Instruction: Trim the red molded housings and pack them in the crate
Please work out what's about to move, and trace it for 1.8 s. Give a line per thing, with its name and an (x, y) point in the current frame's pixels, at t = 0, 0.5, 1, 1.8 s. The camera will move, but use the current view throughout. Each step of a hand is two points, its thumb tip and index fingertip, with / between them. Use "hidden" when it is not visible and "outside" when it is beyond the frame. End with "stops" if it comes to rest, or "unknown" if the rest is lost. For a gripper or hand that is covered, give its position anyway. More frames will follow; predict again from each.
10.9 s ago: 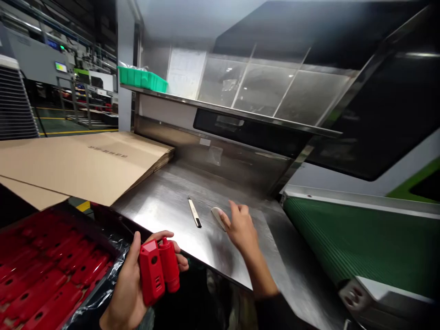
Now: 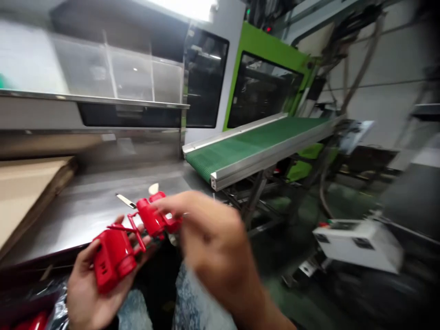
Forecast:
pair of red housings on a sprue: (134, 237) (143, 240) (137, 231) (169, 243)
left hand: (106, 246)/(123, 221) (115, 220)/(141, 212) (96, 221)/(128, 213) (114, 220)/(132, 201)
right hand: (166, 225)/(157, 209) (178, 201)/(168, 207) (167, 201)/(159, 208) (172, 207)/(165, 206)

